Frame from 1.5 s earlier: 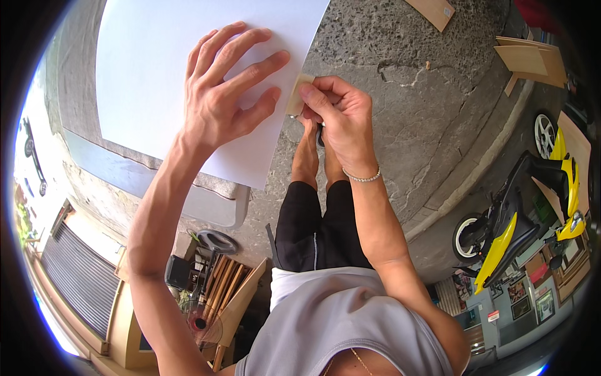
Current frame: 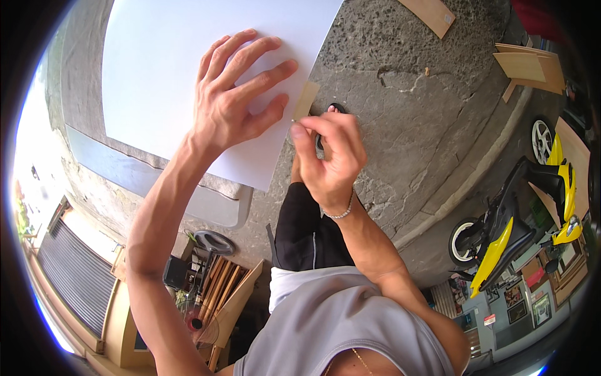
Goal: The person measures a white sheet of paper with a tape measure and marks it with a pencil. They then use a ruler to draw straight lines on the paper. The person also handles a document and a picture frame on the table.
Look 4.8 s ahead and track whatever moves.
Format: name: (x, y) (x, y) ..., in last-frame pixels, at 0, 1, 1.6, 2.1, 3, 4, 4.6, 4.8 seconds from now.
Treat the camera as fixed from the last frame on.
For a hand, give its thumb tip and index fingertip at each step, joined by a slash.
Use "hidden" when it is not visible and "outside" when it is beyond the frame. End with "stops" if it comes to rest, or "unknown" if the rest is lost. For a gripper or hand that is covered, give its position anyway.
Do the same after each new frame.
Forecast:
large white sheet: (199, 66) (196, 58) (193, 56) hidden (210, 56) (216, 57) (196, 61) (201, 64)
left hand: (275, 92)/(290, 67) (278, 94)/(292, 71) (283, 102)/(297, 70) (104, 104)/(115, 80) (304, 137)/(294, 150) (293, 155)/(279, 158) (321, 92)/(283, 68) (325, 100)/(295, 69)
right hand: (288, 129)/(308, 112) (306, 109)/(300, 103) (304, 107)/(298, 105) unknown

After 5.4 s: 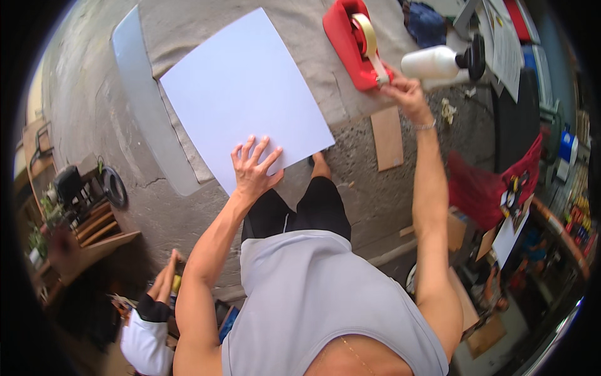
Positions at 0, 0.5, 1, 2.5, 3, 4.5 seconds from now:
large white sheet: (246, 102) (253, 112) (253, 124) (252, 125) (253, 125) (240, 115)
piece of masking tape: hidden (305, 170) (281, 172) (281, 172) (278, 172) hidden
left hand: (278, 171)/(280, 151) (277, 173)/(281, 151) (268, 173)/(278, 149) (269, 168)/(280, 150) (263, 166)/(278, 150) (180, 154)/(184, 153)
right hand: (382, 92)/(382, 91) (297, 174)/(298, 167) (283, 173)/(281, 169) (286, 167)/(286, 165) (282, 168)/(321, 163) (253, 182)/(257, 169)

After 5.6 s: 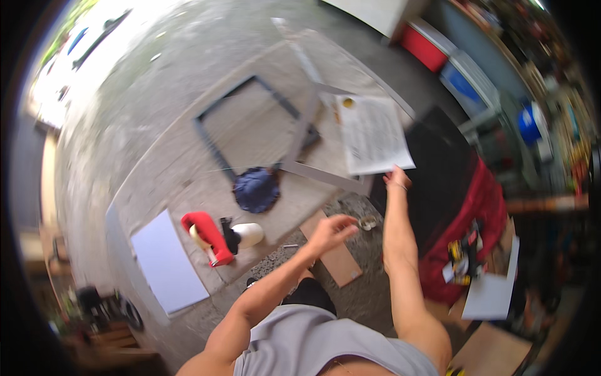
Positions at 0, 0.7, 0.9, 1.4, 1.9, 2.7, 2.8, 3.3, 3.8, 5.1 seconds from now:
certificate with gold seal: (373, 133) (378, 103) (365, 70) (81, 215) (89, 256) (149, 266) (149, 265) (151, 267) (157, 269) (161, 264)
left hand: (355, 230)/(354, 222) (300, 276)/(297, 268) (272, 297)/(267, 289) (121, 278)/(79, 252) (96, 272)/(83, 243) (165, 276)/(150, 267) (168, 283)/(152, 269) (172, 285)/(156, 271) (163, 279)/(158, 277) (169, 291)/(164, 287)
right hand: (395, 161)/(395, 166) (410, 110)/(411, 114) (381, 43)/(387, 46) (58, 268)/(46, 251) (63, 276)/(59, 266) (196, 276)/(187, 254) (197, 276)/(187, 255) (200, 271)/(189, 250) (197, 254)/(206, 246) (212, 256)/(213, 249)

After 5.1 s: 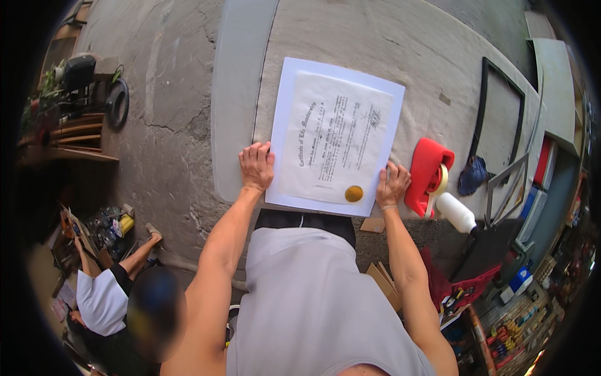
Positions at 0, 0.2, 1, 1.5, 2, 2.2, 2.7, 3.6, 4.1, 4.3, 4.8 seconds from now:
certificate with gold seal: (336, 138) (339, 139) (339, 138) (340, 137) (370, 148) (418, 180) (519, 127) (492, 128) stops
gray mat board frame: (507, 191) (507, 191) (507, 191) (507, 191) (507, 191) (507, 191) (507, 191) (521, 193) (553, 193) (416, 124) (339, 134)
left hand: (271, 154)/(268, 143) (273, 158)/(270, 146) (274, 154)/(267, 143) (286, 150)/(258, 139) (320, 133)/(297, 107) (349, 112)/(346, 92) (481, 85)/(479, 82) (499, 133)/(484, 107) (542, 186)/(540, 138) (318, 155)/(311, 117) (269, 158)/(257, 140)
right hand: (382, 170)/(388, 163) (383, 173)/(391, 166) (379, 167)/(392, 161) (374, 155)/(384, 154) (389, 157)/(394, 157) (415, 172)/(423, 167) (543, 158)/(548, 149) (499, 218)/(505, 209) (496, 260)/(520, 241) (433, 245)/(458, 232) (361, 202)/(377, 189)

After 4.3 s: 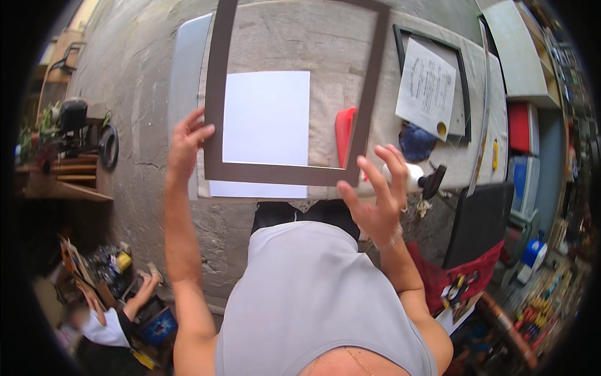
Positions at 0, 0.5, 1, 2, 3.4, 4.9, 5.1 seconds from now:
gray mat board frame: (293, 85) (263, 127) (259, 117) (259, 117) (259, 117) (346, 27) (395, 54)
yellow and black tape measure: hidden hidden (461, 283) (422, 249) (246, 140) (175, 154) (172, 142)
yellow pencil: hidden hidden hidden hidden (324, 147) (408, 59) (444, 99)
left hand: (216, 127)/(214, 104) (216, 162)/(204, 147) (261, 200)/(266, 199) (425, 262)/(427, 249) (252, 144)/(248, 129) (182, 150)/(180, 141) (178, 141)/(177, 130)
right hand: (340, 186)/(358, 161) (300, 188)/(313, 174) (377, 251)/(376, 250) (447, 281)/(450, 279) (309, 146)/(311, 140) (396, 57)/(398, 54) (441, 90)/(442, 88)

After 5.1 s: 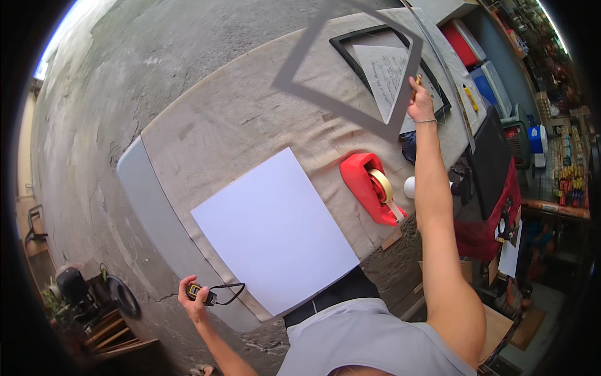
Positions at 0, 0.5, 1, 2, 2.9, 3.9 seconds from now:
large white sheet: (274, 230) (274, 230) (274, 230) (274, 230) (274, 230) (302, 204)
gray mat board frame: (349, 68) (377, 81) stops
yellow and black tape measure: (200, 294) (239, 261) (222, 197) (216, 206) (265, 164) (318, 106)
yellow pencil: (416, 85) (371, 108) (312, 142) (313, 156) (329, 174) (355, 194)
left hand: (205, 289)/(194, 277) (253, 268)/(231, 251) (237, 193)/(213, 188) (234, 193)/(199, 203) (293, 163)/(244, 149) (248, 266)/(240, 265)
right hand: (410, 77)/(408, 74) (323, 203)/(323, 195) (299, 156)/(299, 148) (297, 149)/(304, 154) (314, 176)/(319, 169) (337, 192)/(344, 192)

